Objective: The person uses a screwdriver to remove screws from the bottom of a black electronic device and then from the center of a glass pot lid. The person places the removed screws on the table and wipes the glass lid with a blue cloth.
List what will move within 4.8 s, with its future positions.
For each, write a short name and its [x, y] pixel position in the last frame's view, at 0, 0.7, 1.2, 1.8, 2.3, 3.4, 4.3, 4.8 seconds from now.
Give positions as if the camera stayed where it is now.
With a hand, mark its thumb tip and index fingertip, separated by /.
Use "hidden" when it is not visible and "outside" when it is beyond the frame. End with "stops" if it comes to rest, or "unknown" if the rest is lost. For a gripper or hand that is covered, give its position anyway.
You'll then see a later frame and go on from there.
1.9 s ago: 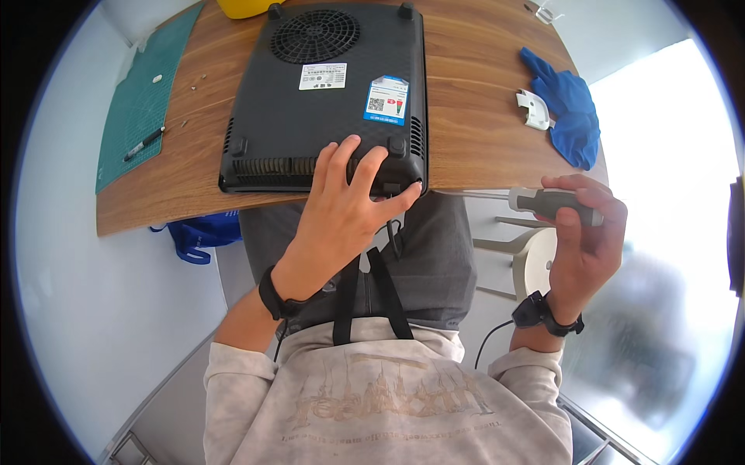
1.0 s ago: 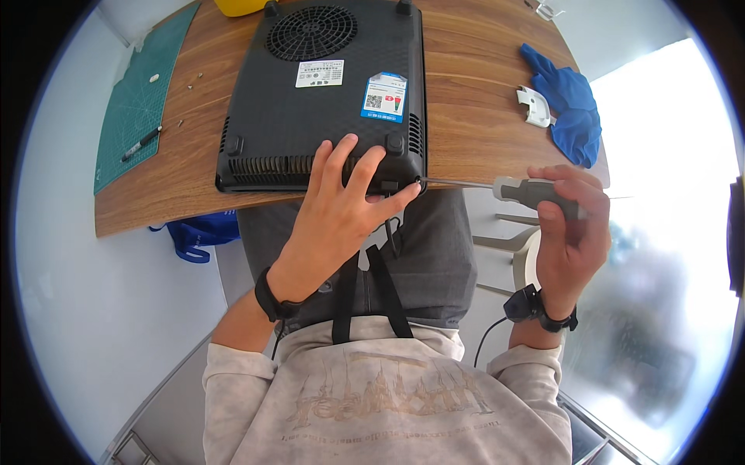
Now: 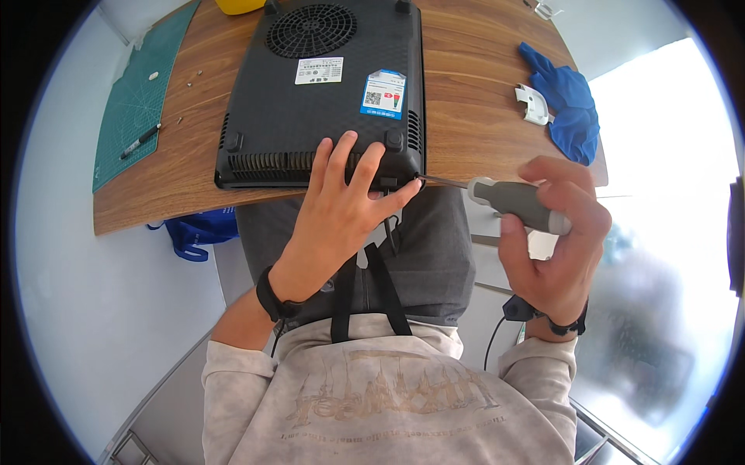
gray and white screwdriver: [497, 195] [469, 189] [479, 154] [472, 135] [498, 130] [500, 191] [458, 155] [480, 147]
right hand: [504, 217]/[535, 184] [507, 225]/[486, 165] [439, 168]/[490, 125] [475, 132]/[475, 101] [516, 115]/[521, 94] [494, 192]/[535, 174] [490, 164]/[459, 115] [461, 133]/[512, 117]

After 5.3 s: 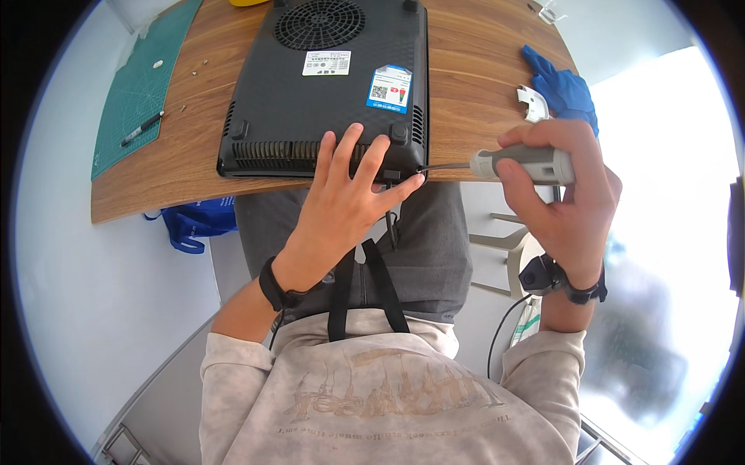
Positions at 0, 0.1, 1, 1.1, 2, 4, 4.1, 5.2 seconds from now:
gray and white screwdriver: [498, 164] [498, 173] [480, 207] [476, 215] [456, 188] [471, 127] [474, 127] [473, 144]
right hand: [503, 163]/[522, 137] [502, 171]/[524, 153] [475, 219]/[497, 212] [473, 228]/[489, 227] [469, 226]/[441, 208] [510, 120]/[485, 70] [511, 121]/[489, 71] [505, 138]/[491, 124]

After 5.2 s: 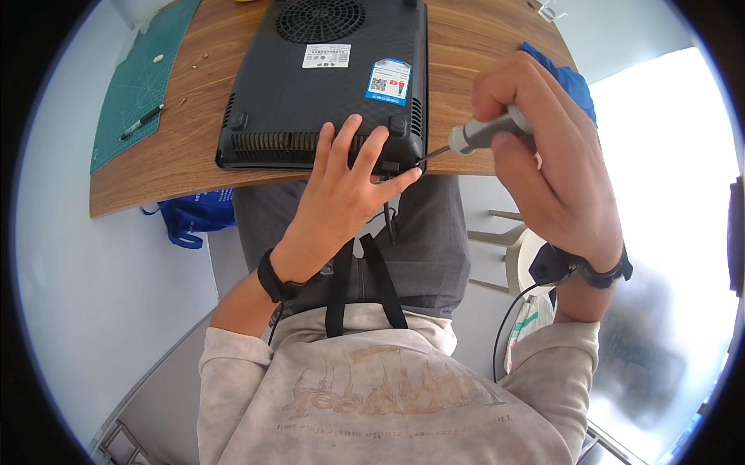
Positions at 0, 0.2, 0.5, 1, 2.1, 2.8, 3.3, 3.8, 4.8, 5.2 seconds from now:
gray and white screwdriver: [475, 135] [470, 128] [472, 135] [477, 138] [483, 143] [471, 137] [485, 161] [539, 180] [511, 194] [438, 159]
left hand: [371, 174]/[419, 169] [371, 175]/[420, 171] [374, 178]/[414, 172] [370, 176]/[416, 171] [375, 178]/[416, 173] [373, 177]/[419, 171] [372, 179]/[416, 175] [378, 169]/[407, 131] [284, 122]/[293, 100] [231, 156]/[234, 139]
right hand: [506, 129]/[493, 115] [472, 133]/[477, 102] [471, 117]/[498, 100] [479, 124]/[516, 109] [476, 139]/[517, 134] [491, 151]/[494, 95] [464, 151]/[524, 144] [563, 157]/[580, 164] [532, 181]/[552, 171] [472, 149]/[492, 130]

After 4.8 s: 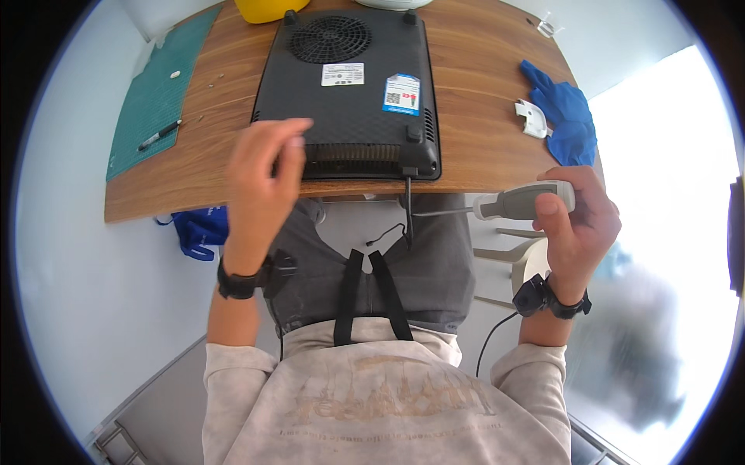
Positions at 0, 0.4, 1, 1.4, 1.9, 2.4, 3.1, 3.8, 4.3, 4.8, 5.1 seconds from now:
gray and white screwdriver: [503, 205] [433, 174] [351, 159] [342, 153] [321, 139] [315, 124] [273, 125] [291, 130] [255, 151] [257, 158] [258, 146]
black induction cooker: [349, 91] [349, 91] [339, 91] [315, 99] stops
left hand: [295, 142]/[303, 121] [245, 172]/[247, 156] [294, 186]/[292, 170] [296, 186]/[296, 169] [295, 185]/[296, 170] [297, 184]/[296, 170] [299, 187]/[302, 167] [298, 189]/[304, 172] [296, 177]/[293, 163] stops
right hand: [521, 191]/[542, 181] [461, 163]/[482, 145] [387, 156]/[396, 120] [378, 141]/[371, 113] [346, 121]/[334, 98] [329, 105]/[324, 83] [273, 113]/[257, 88] [260, 160]/[337, 112] [214, 186]/[304, 144] [245, 185]/[267, 145] [237, 165]/[290, 126]

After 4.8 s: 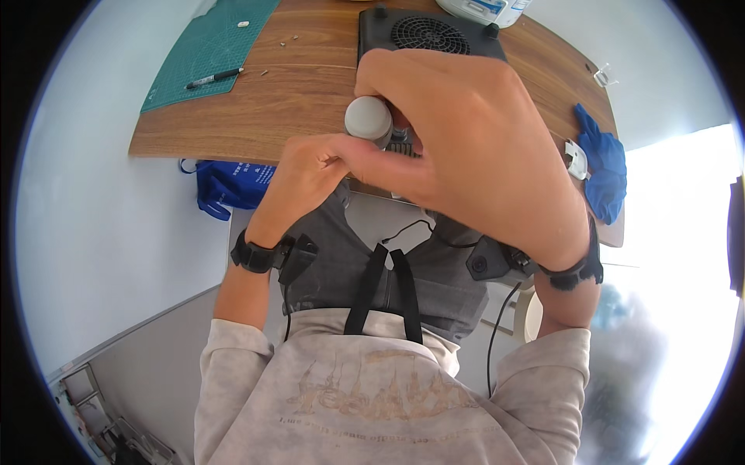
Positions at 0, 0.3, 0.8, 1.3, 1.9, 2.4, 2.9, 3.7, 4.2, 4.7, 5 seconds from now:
gray and white screwdriver: [369, 126] [365, 114] [400, 116] [394, 128] [421, 151] [426, 150] [427, 151] [468, 132] [490, 146] [497, 162] [498, 168]
small metal screw: hidden hidden hidden hidden [368, 162] [369, 161] [369, 161] [356, 152] [346, 147] [277, 88] [247, 65]
left hand: [352, 157]/[357, 147] [357, 159]/[356, 144] [366, 150]/[364, 146] [360, 155]/[364, 148] [356, 159]/[364, 152] [367, 170]/[369, 153] [367, 167]/[366, 156] [351, 155]/[348, 150] [334, 149]/[336, 132] [315, 121]/[313, 116] [247, 64]/[248, 63]
right hand: [344, 148]/[386, 116] [334, 125]/[406, 107] [359, 121]/[403, 106] [359, 138]/[391, 116] [422, 155]/[437, 129] [435, 153]/[447, 126] [435, 154]/[449, 130] [499, 126]/[511, 103] [520, 137]/[536, 124] [530, 158]/[547, 141] [530, 167]/[547, 149]

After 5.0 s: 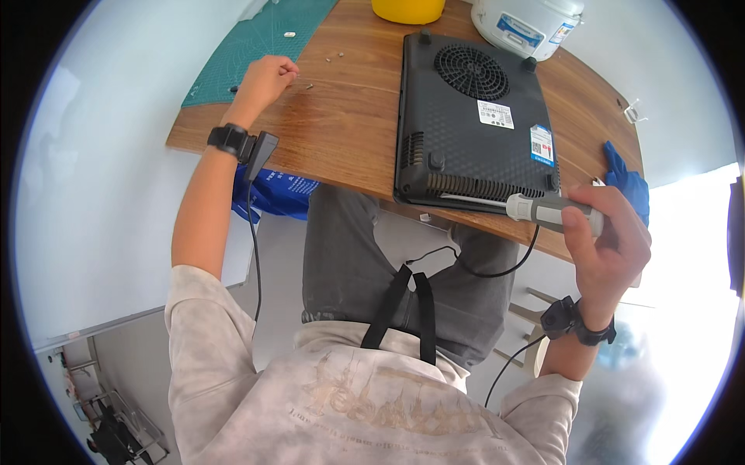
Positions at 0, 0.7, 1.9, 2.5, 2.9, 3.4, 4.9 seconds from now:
gray and white screwdriver: [530, 208] [532, 217] [533, 239] [529, 241] [525, 241] [525, 245] [520, 251]
left hand: [296, 74]/[297, 73] [310, 89]/[307, 83] [347, 111]/[344, 112] [398, 186]/[399, 180] [400, 193]/[402, 187] [400, 192]/[404, 186] [394, 193]/[404, 188]
right hand: [559, 210]/[576, 194] [560, 222]/[576, 205] [552, 241]/[572, 227] [548, 245]/[568, 230] [543, 245]/[564, 228] [542, 249]/[563, 234] [534, 258]/[557, 242]

